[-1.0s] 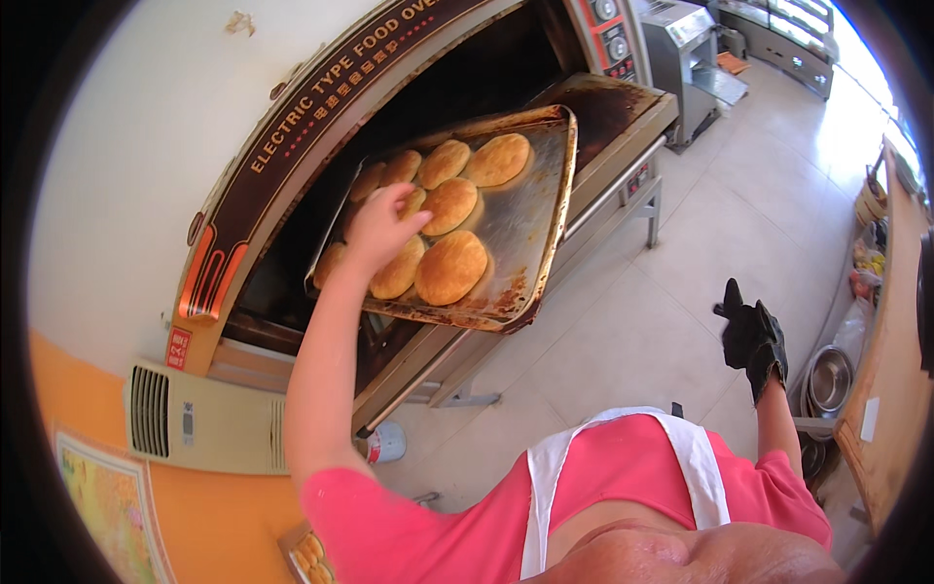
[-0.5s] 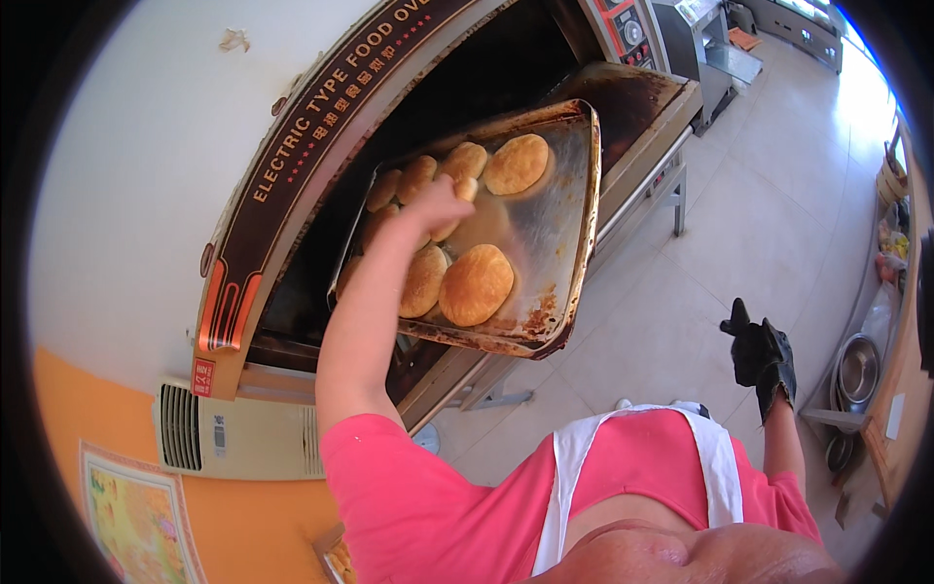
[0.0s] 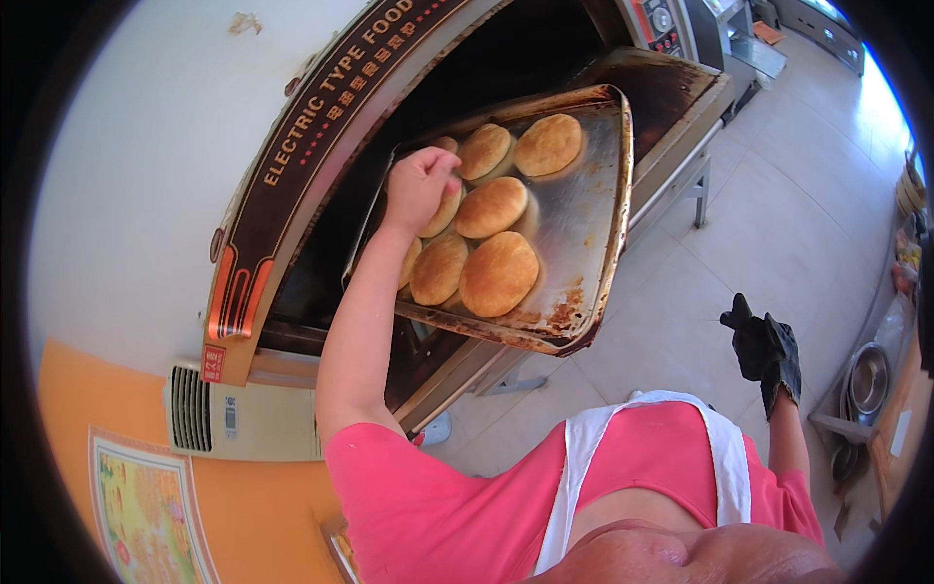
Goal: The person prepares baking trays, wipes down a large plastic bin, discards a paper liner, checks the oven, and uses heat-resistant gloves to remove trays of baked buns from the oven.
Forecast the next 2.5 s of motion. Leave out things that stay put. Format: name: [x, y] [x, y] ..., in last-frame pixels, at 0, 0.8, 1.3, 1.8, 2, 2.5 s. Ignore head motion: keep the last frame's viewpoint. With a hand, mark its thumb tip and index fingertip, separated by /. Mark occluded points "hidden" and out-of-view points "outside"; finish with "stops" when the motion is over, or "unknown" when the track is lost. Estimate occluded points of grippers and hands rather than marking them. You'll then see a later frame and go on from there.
round golden baked bun: [442, 207] [433, 187] [428, 205] stops
loose black heat-resistant glove: [747, 336] [737, 356] [758, 337] [703, 331] [678, 357] [647, 409]
left hand: [451, 169]/[456, 166] [428, 201]/[417, 182] [438, 216]/[447, 236] [656, 367]/[664, 332] [621, 363]/[618, 335] [602, 400]/[608, 381]
right hand: [769, 311]/[759, 331] [754, 336]/[754, 348] [773, 326]/[769, 338] [749, 304]/[731, 309] [711, 326]/[696, 332] [696, 354]/[678, 368]

